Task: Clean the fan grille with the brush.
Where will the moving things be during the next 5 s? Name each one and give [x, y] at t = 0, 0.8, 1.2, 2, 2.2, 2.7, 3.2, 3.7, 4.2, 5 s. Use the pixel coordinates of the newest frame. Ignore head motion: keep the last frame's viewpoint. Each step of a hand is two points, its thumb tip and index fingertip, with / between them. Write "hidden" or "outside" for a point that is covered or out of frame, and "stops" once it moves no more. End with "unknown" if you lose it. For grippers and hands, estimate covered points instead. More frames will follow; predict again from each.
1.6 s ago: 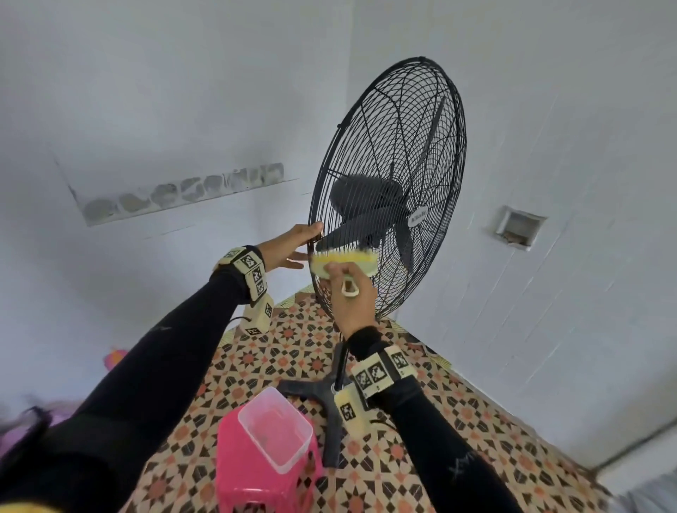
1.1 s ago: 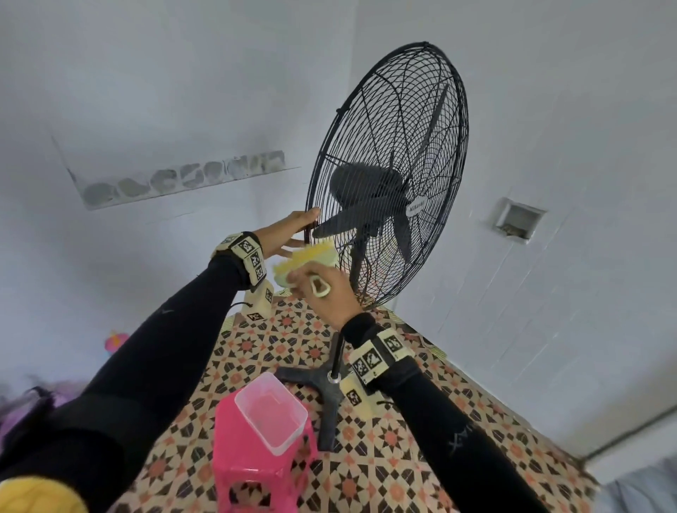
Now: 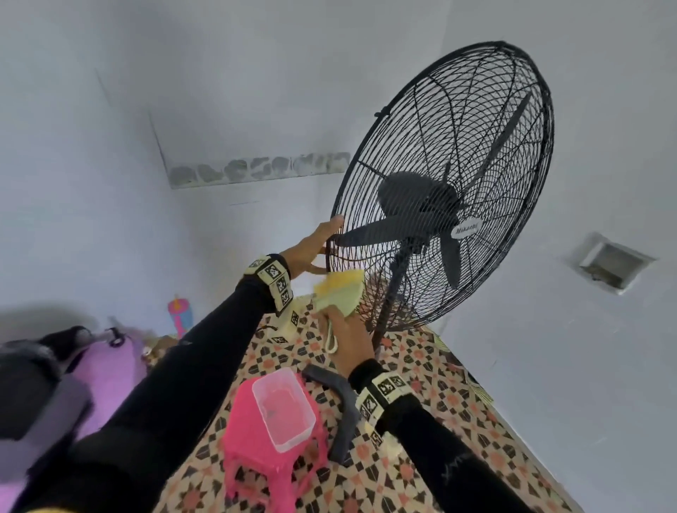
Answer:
yellow-green hand brush: [340, 293] [352, 268] [359, 323] [364, 320] [355, 279] [374, 297] [392, 315] [383, 272] [385, 288] [402, 293]
left hand: [341, 213]/[342, 224] [345, 211]/[343, 222] [343, 209]/[340, 219] [340, 210]/[344, 231] [340, 213]/[349, 234] [338, 218]/[350, 238] [343, 218]/[352, 232] [343, 218]/[354, 230] [337, 222]/[338, 233] [342, 219]/[339, 228]
right hand: [319, 326]/[319, 319] [331, 284]/[328, 282] [336, 337]/[337, 342] [360, 358]/[355, 354] [345, 318]/[344, 314] [368, 312]/[363, 313] [384, 318]/[380, 314] [391, 271]/[394, 267] [385, 288]/[388, 284] [405, 286]/[406, 282]

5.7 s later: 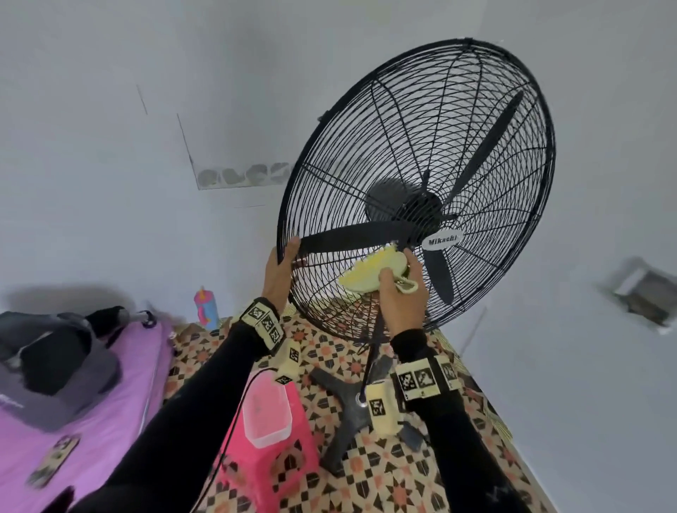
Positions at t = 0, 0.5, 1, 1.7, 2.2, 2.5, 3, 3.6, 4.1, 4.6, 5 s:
yellow-green hand brush: [372, 271] [368, 272] [368, 296] [384, 270] [388, 287] [400, 266] [404, 259] [411, 253] [430, 269] [433, 243] [433, 265]
left hand: [297, 236]/[298, 242] [320, 253]/[307, 242] stops
right hand: [389, 272]/[404, 252] [379, 282]/[397, 261] [373, 294]/[389, 277] [391, 266]/[407, 254] [395, 275]/[410, 269] [411, 257]/[430, 252] [412, 249]/[430, 242] [422, 241]/[438, 236] [439, 250]/[452, 249] [449, 240]/[463, 231] [445, 269]/[457, 256]

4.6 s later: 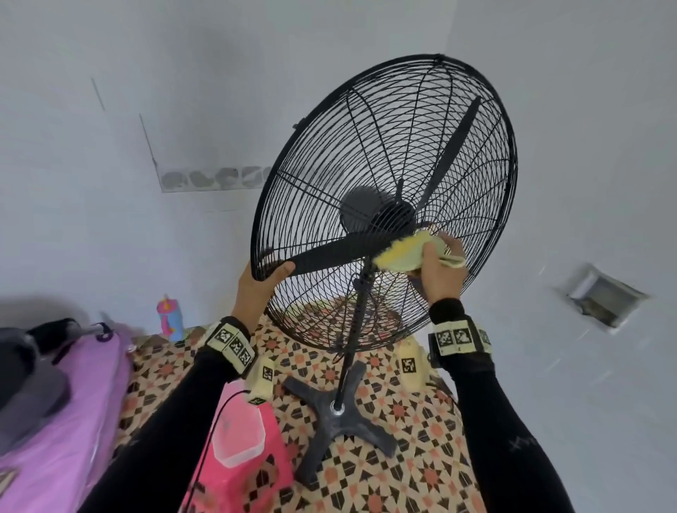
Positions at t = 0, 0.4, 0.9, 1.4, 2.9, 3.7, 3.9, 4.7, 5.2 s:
yellow-green hand brush: [409, 253] [409, 275] [387, 287] [353, 319] [334, 333] [336, 324] [313, 332] [278, 347] [292, 356]
left hand: [294, 263]/[279, 254] [292, 264]/[276, 254] [292, 263]/[275, 255] [296, 288]/[282, 264] [291, 288]/[282, 264] [290, 288]/[283, 263] [289, 286]/[281, 263] [289, 289]/[283, 263] [291, 293]/[285, 265]
right hand: [425, 250]/[437, 241] [421, 279]/[432, 266] [390, 290]/[402, 268] [369, 313]/[378, 293] [359, 322]/[367, 315] [348, 332]/[365, 327] [319, 339]/[336, 329] [274, 354]/[288, 344] [282, 364]/[298, 358]

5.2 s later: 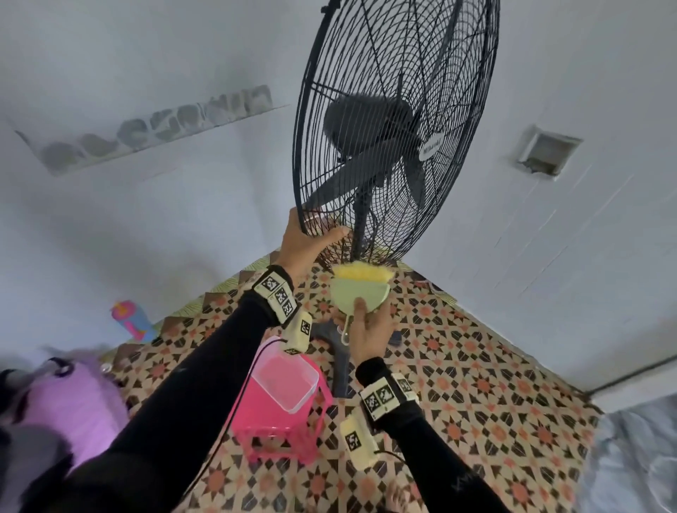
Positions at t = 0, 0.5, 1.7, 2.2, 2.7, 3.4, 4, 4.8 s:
yellow-green hand brush: [360, 288] [388, 291] [375, 290] [397, 270] [389, 272] [391, 271] [383, 248] [399, 231]
left hand: [347, 227]/[314, 204] [355, 234]/[323, 215] [355, 243]/[327, 241] [352, 243]/[329, 239] [359, 237]/[327, 236] [348, 236]/[299, 235] [349, 241]/[313, 262] [363, 239]/[320, 271]
right hand: [355, 298]/[365, 287] [387, 299]/[398, 302] [369, 303]/[373, 308] [395, 276]/[397, 282] [392, 277]/[392, 274] [396, 274]/[397, 274] [406, 258]/[400, 260] [415, 240]/[420, 260]

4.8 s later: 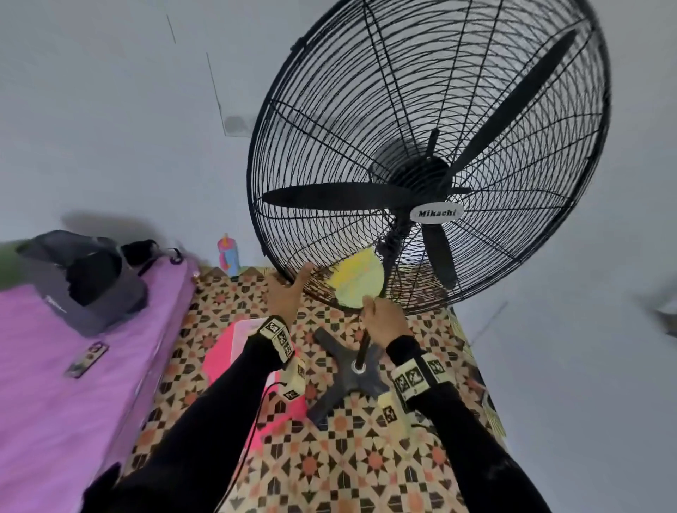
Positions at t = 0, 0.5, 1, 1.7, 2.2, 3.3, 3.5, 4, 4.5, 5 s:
yellow-green hand brush: [357, 278] [377, 295] [363, 284] [338, 276] [355, 284] [382, 272] [371, 250] [390, 262] [403, 241] [404, 236]
left hand: [308, 262]/[275, 272] [309, 259]/[282, 268] [310, 261]/[284, 270] [309, 264]/[285, 269] [311, 264]/[283, 269] [336, 283]/[278, 273] [338, 283]/[277, 272] [337, 281]/[280, 273] [330, 289]/[289, 286] [335, 282]/[278, 281]
right hand: [366, 296]/[365, 319] [379, 313]/[384, 327] [344, 295]/[352, 295] [319, 300]/[320, 295] [326, 293]/[331, 286] [361, 284]/[359, 279] [361, 264]/[357, 262] [367, 272]/[367, 269] [392, 252]/[388, 251] [389, 248]/[386, 247]

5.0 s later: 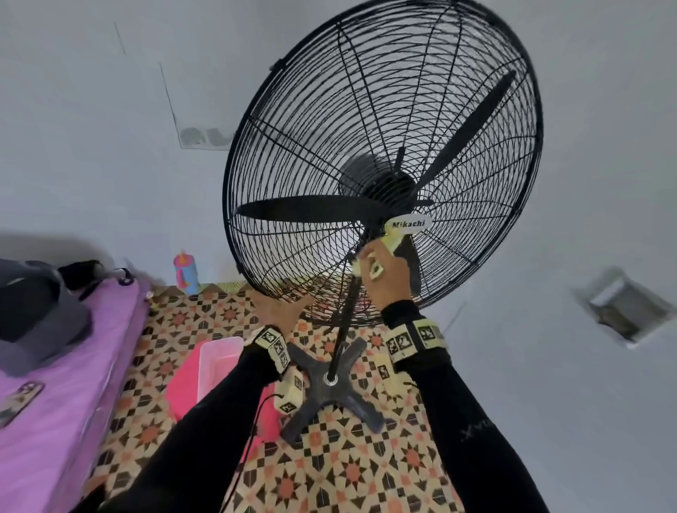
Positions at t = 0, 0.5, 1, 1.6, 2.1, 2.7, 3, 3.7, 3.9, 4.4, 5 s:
yellow-green hand brush: [381, 249] [385, 265] [397, 257] [398, 243] [411, 238] [400, 263] [383, 278] [372, 288] [365, 289] [355, 292] [358, 294]
left hand: [314, 296]/[253, 299] [316, 297]/[246, 296] [314, 299]/[248, 293] [313, 296]/[251, 294] [313, 291]/[243, 293] [301, 297]/[259, 303] [315, 296]/[246, 291] [309, 301]/[262, 289] [301, 303]/[260, 289] [294, 306]/[284, 293] [301, 303]/[286, 287]
right hand: [367, 260]/[364, 260] [389, 278]/[395, 256] [397, 263]/[422, 239] [402, 255]/[429, 229] [408, 248]/[439, 225] [403, 268]/[430, 245] [388, 283]/[407, 254] [359, 295]/[375, 283] [372, 283]/[379, 275] [357, 310]/[376, 278] [363, 310]/[385, 286]

